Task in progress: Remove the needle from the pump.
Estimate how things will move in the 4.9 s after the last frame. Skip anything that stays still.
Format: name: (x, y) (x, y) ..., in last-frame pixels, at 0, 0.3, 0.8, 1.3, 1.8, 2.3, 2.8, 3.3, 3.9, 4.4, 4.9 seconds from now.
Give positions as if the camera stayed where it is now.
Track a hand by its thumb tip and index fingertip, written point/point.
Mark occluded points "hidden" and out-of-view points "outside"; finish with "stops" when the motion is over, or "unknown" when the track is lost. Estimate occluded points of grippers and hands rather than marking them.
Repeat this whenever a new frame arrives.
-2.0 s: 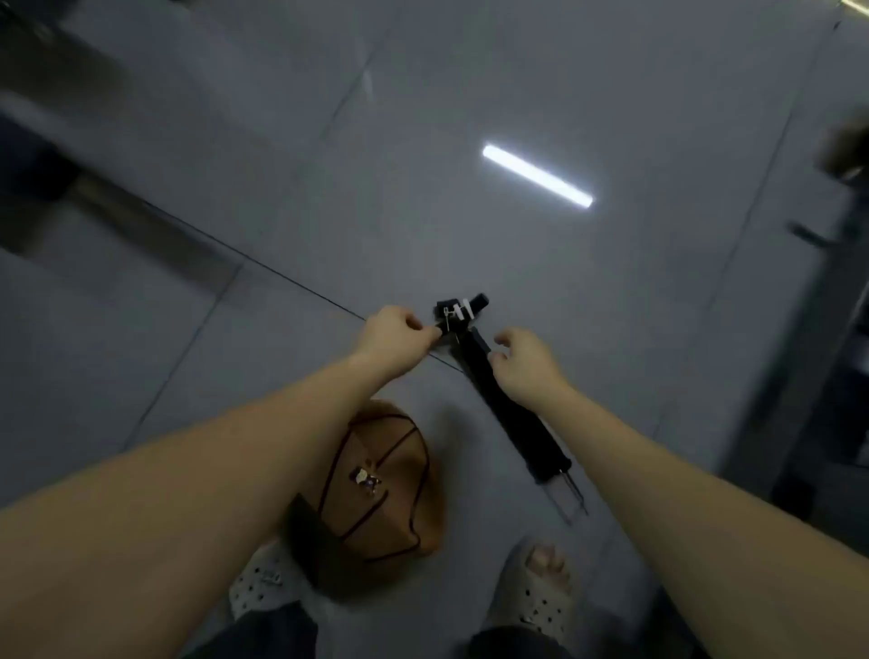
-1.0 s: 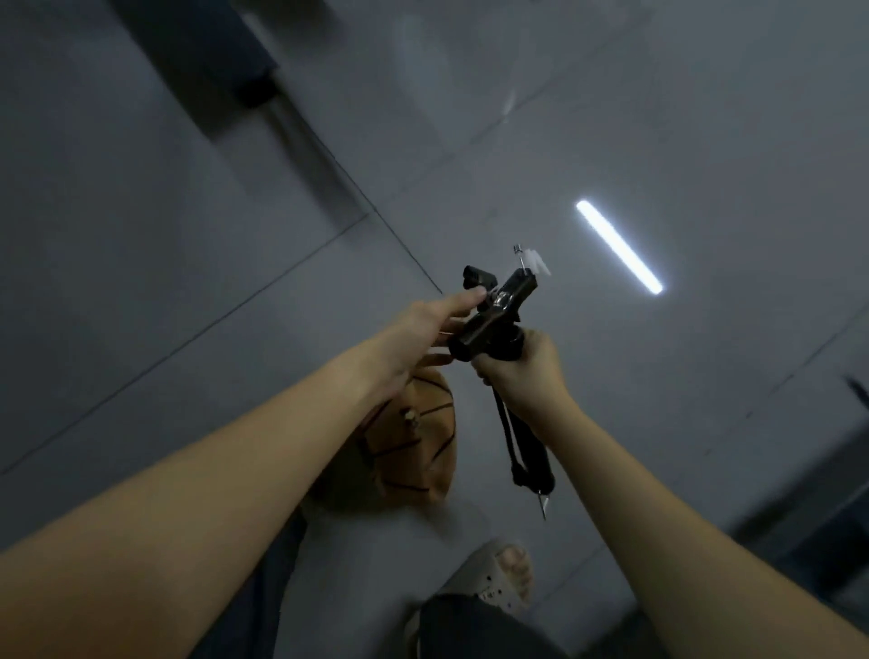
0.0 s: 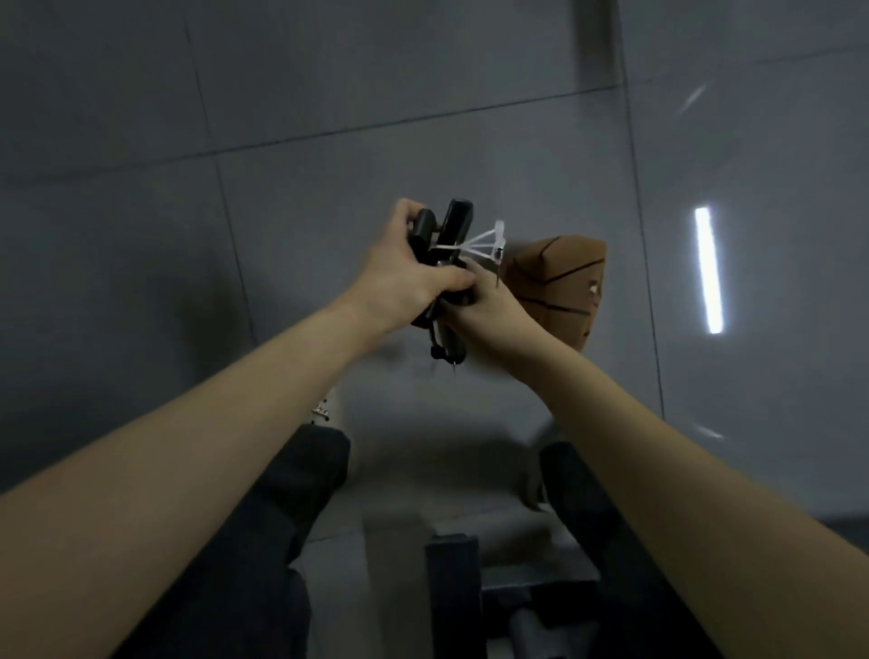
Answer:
black hand pump: (445, 299) (447, 272) (459, 193) (498, 237) (548, 374) (522, 636) (552, 629) (613, 543) (609, 568) (616, 648) outside
metal inflation needle: (500, 268) (487, 239) (502, 209) (542, 164) (589, 197) (581, 306) (607, 304) (678, 278) (673, 326) (668, 320) (690, 315)
left hand: (472, 279)/(439, 235) (462, 245)/(439, 191) (469, 198)/(468, 185) (498, 182)/(499, 172) (554, 202)/(561, 193) (575, 275)/(569, 298) (577, 283)/(582, 292) (651, 248)/(641, 258) (660, 312)/(645, 319) (686, 360)/(648, 352) (698, 338)/(657, 338)
right hand: (427, 299)/(425, 279) (488, 259)/(476, 248) (507, 211)/(504, 203) (550, 180)/(544, 175) (581, 214)/(563, 234) (582, 334)/(552, 337) (583, 337)/(556, 339) (683, 312)/(643, 318) (704, 297)/(666, 294) (699, 319)/(665, 303) (735, 323)/(684, 295)

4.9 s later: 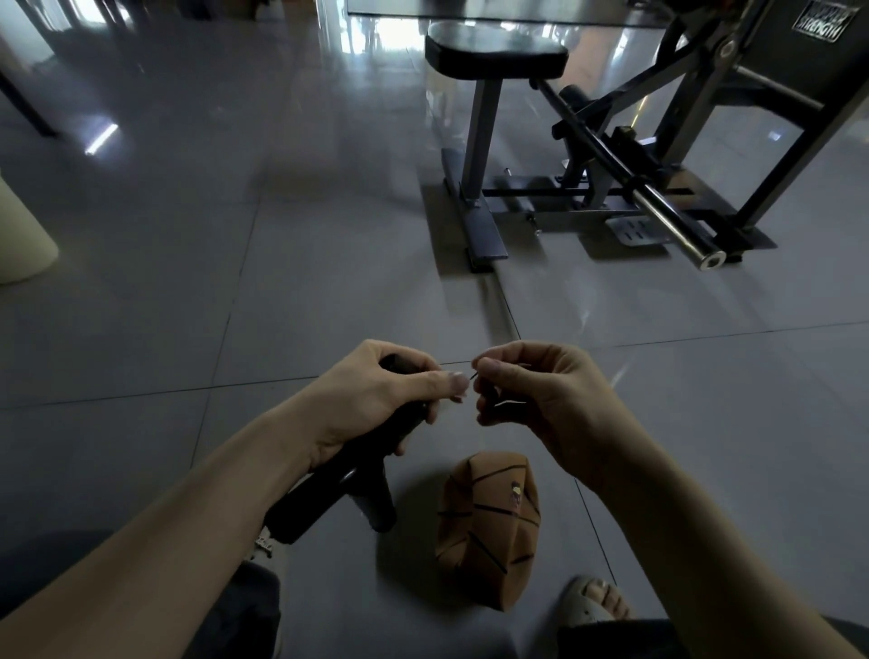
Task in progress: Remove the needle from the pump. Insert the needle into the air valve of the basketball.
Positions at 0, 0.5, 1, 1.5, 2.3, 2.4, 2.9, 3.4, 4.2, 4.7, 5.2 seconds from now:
black hand pump: (353, 469) (363, 485) (394, 524) (393, 535) (365, 554) (361, 554) (379, 580) stops
deflated orange basketball: (489, 527) (489, 527) (489, 527) (489, 527) (487, 523) (488, 524) (499, 501) (484, 384) (458, 398) (521, 384) (510, 395)
metal inflation needle: (472, 378) (474, 390) (517, 424) (506, 465) (494, 509) (501, 510) (536, 444) (591, 339) (554, 373) (584, 373) (614, 372)
left hand: (467, 378)/(462, 399) (467, 394)/(462, 410) (469, 439)/(458, 457) (471, 482)/(450, 485) (459, 627)/(462, 582) (461, 638)/(461, 585) (481, 480)/(469, 474) (405, 360)/(421, 371) (423, 360)/(417, 366) (474, 431)/(475, 386) (474, 451)/(464, 402)
right hand: (489, 372)/(473, 372) (493, 389)/(480, 390) (535, 417)/(531, 437) (515, 500)/(518, 521) (503, 498)/(504, 517) (508, 499)/(508, 517) (505, 439)/(511, 459) (599, 351)/(566, 349) (558, 376)/(548, 396) (628, 401)/(620, 405) (614, 377)/(606, 398)

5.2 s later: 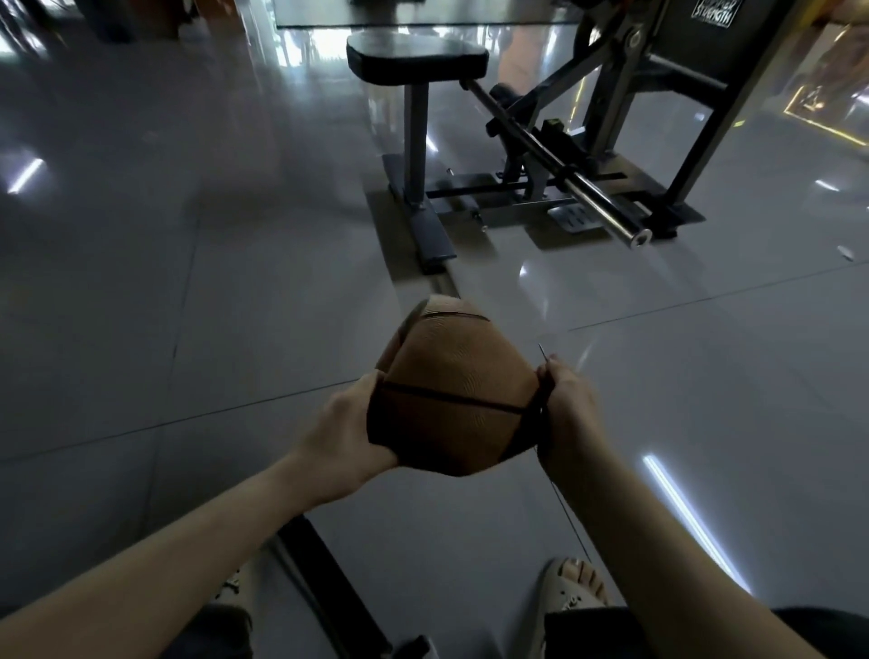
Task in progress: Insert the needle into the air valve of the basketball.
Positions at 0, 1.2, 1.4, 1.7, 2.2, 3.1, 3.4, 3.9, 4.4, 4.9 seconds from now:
deflated orange basketball: (455, 390) (462, 428) (446, 413) (435, 398) (409, 458) (399, 486) (398, 474) (401, 479) (401, 482) (400, 521)
metal inflation needle: (545, 355) (548, 334) (540, 353) (512, 360) (467, 390) (439, 406) (440, 405) (440, 412) hidden hidden
left hand: (416, 451)/(402, 404) (421, 408)/(377, 372) (420, 410)/(376, 361) (393, 416)/(371, 375) (426, 388)/(397, 399) (419, 414)/(390, 426) (421, 419)/(385, 428) (430, 426)/(389, 434) (423, 427)/(411, 444) (419, 435)/(405, 454)
right hand: (546, 359)/(539, 381) (566, 333)/(543, 368) (554, 350)/(530, 384) (526, 358)/(505, 385) (475, 388)/(466, 410) (450, 402)/(442, 406) (449, 400)/(443, 404) (441, 406)/(438, 405) (437, 413)/(450, 422) (423, 436)/(427, 438)

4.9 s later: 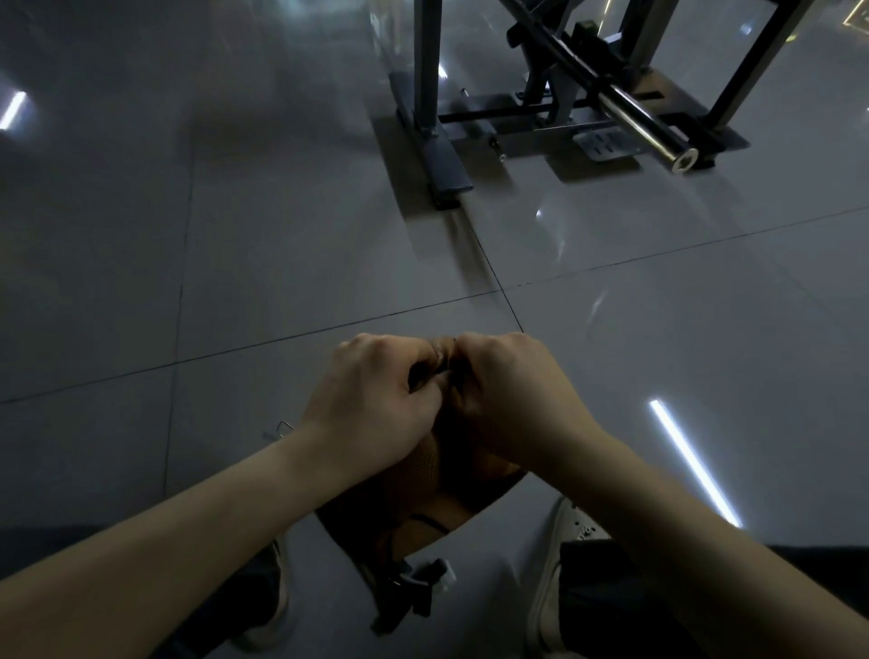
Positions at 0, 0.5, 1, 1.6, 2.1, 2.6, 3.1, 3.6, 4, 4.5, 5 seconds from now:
deflated orange basketball: (428, 455) (430, 450) (446, 442) (419, 438) (433, 465) (420, 470) (426, 434) (446, 429) (482, 471) (486, 471) (483, 481)
metal inflation needle: hidden hidden hidden hidden hidden (432, 348) (448, 339) hidden hidden hidden hidden
left hand: (445, 367)/(430, 387) (439, 359)/(410, 385) (443, 384)/(431, 316) (438, 346)/(424, 361) (412, 347)/(439, 343) (421, 349)/(436, 336) (418, 331)/(430, 309) (443, 376)/(446, 356) (490, 460)/(461, 424) (496, 454)/(466, 410) (487, 474)/(464, 421)
right hand: (448, 369)/(452, 372) (469, 369)/(452, 363) (456, 340)/(464, 349) (453, 330)/(469, 345) (440, 342)/(450, 358) (434, 348)/(456, 370) (462, 310)/(474, 356) (465, 362)/(485, 374) (503, 457)/(510, 478) (504, 451)/(508, 462) (491, 468)/(497, 475)

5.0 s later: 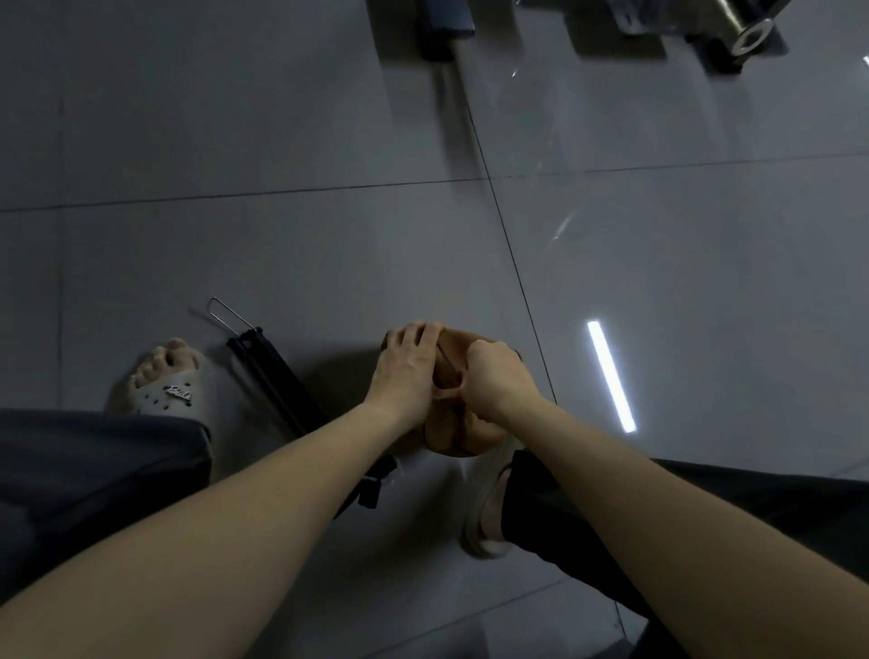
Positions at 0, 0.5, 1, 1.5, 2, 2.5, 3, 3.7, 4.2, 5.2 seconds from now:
deflated orange basketball: (452, 389) (451, 385) (449, 381) (448, 386) (447, 388) (447, 389) (446, 387) (413, 346) (401, 356) (403, 373)
metal inflation needle: hidden hidden hidden hidden hidden hidden hidden (414, 325) (421, 301) (466, 332)
left hand: (456, 381)/(438, 323) (438, 380)/(440, 388) (442, 383)/(438, 388) (439, 391)/(435, 392) (441, 392)/(438, 398) (436, 391)/(432, 391) (432, 389)/(429, 388) (394, 286)/(373, 322) (433, 325)/(403, 270) (302, 363)/(269, 378)
right hand: (463, 375)/(470, 384) (465, 378)/(467, 392) (452, 388)/(458, 401) (449, 392)/(451, 405) (451, 392)/(455, 397) (457, 386)/(458, 400) (452, 385)/(455, 399) (457, 325)/(449, 345) (448, 311)/(437, 345) (462, 381)/(455, 380)

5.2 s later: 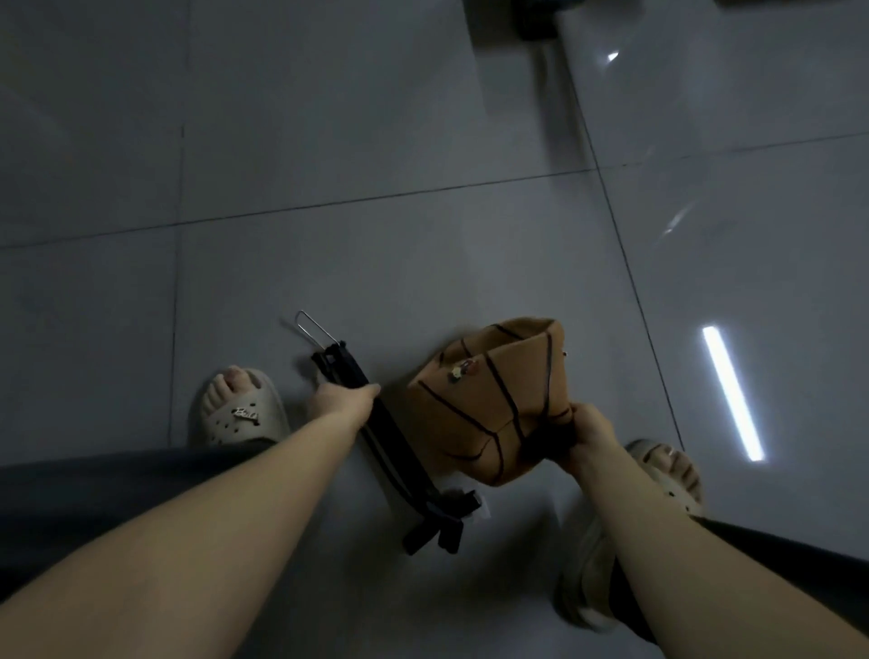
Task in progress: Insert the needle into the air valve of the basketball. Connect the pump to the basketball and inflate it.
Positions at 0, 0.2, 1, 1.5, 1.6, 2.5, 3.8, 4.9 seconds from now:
black hand pump: (380, 428) (384, 431) (370, 385) outside outside (737, 377) (677, 393) (672, 391)
metal inflation needle: (565, 353) hidden hidden hidden hidden hidden hidden (573, 369)
left hand: (380, 383)/(349, 394) (410, 408)/(354, 422) (389, 307)/(378, 320) (671, 206)/(651, 235) (735, 193)/(714, 229) (599, 329)/(593, 309) (618, 351)/(623, 354) (560, 380)/(537, 388)
right hand: (560, 413)/(549, 409) (550, 421)/(536, 418) (557, 284)/(552, 320) outside/(819, 255) outside/(839, 214) (662, 441)/(653, 421) (624, 322)/(599, 361) (672, 328)/(630, 329)

